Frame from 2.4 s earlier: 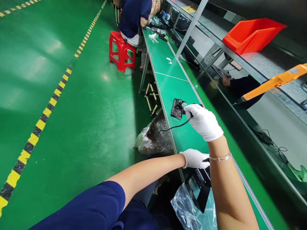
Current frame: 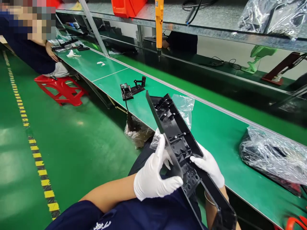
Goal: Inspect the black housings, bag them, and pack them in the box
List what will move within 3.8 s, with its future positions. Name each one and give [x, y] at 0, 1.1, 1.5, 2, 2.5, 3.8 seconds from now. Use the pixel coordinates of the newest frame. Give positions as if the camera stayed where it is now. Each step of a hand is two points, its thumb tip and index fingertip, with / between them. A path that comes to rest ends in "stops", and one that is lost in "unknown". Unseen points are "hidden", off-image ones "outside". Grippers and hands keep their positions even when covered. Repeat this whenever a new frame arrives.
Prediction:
long black plastic housing: [186, 160] [188, 166] [189, 164] [180, 160] [174, 165] [166, 160]
left hand: [181, 184]/[161, 134] [176, 197]/[160, 147] [171, 188]/[151, 142] [150, 125]/[157, 120] [143, 125]/[148, 126] unknown
right hand: [188, 156]/[183, 138] [189, 164]/[174, 151] [191, 161]/[179, 146] [198, 168]/[195, 153] [194, 169]/[190, 150] [181, 154]/[175, 140]

